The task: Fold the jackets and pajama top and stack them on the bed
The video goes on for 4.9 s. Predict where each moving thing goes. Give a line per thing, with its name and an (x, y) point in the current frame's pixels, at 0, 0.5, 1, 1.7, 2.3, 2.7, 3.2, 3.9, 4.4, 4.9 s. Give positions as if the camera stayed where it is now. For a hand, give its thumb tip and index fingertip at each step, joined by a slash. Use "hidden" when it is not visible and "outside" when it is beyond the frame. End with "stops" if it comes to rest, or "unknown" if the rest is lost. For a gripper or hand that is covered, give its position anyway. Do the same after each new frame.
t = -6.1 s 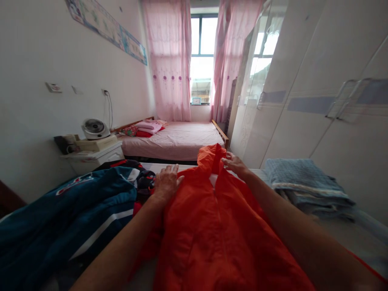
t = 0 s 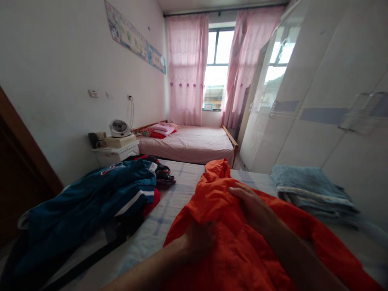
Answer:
orange hooded jacket: (227, 230) (227, 219) (232, 221) (221, 222) (215, 214) (214, 213) (221, 224) (232, 227) (234, 227) (219, 223)
right hand: (229, 190)/(220, 189) (232, 231)/(225, 222) (234, 241)/(222, 221) (217, 188)/(216, 190) (203, 172)/(203, 176) unknown

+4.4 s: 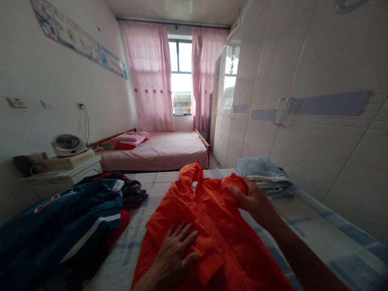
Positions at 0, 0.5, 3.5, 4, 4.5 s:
orange hooded jacket: (206, 226) (194, 227) (199, 210) (191, 212) (191, 209)
left hand: (197, 254)/(200, 234) (158, 212)/(166, 212) (206, 242)/(207, 225) unknown
right hand: (232, 187)/(231, 178) (233, 234)/(226, 213) (206, 174)/(206, 174) (195, 166)/(198, 165) (191, 163)/(192, 161)

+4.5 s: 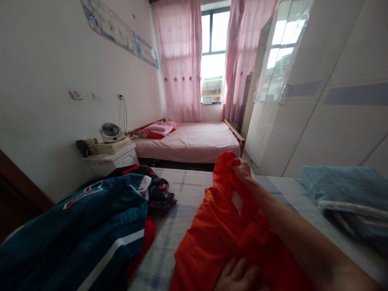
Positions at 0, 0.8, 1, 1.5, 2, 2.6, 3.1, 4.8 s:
orange hooded jacket: (230, 230) outside outside hidden hidden outside hidden hidden
right hand: (231, 165)/(232, 163) (262, 200)/(252, 190) (240, 199)/(239, 190) (295, 255)/(282, 243) unknown

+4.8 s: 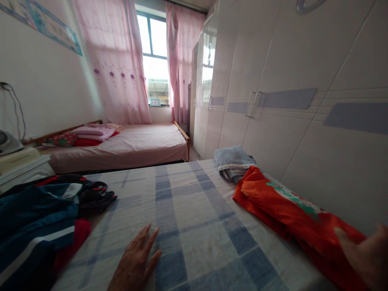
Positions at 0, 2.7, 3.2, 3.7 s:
orange hooded jacket: (297, 218) hidden hidden (232, 208)
teal and white varsity jacket: (36, 226) outside (154, 196) (126, 233)
left hand: (155, 249)/(158, 230) outside (123, 139)/(121, 144) (81, 228)/(86, 224)

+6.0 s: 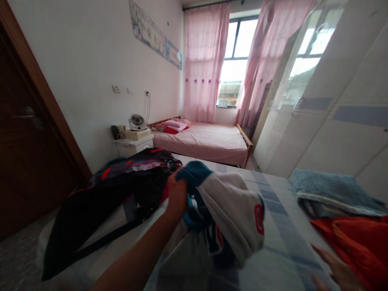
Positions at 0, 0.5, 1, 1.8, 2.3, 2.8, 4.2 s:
teal and white varsity jacket: hidden (209, 216) (247, 237) (221, 232) (208, 202) (204, 200) (223, 222)

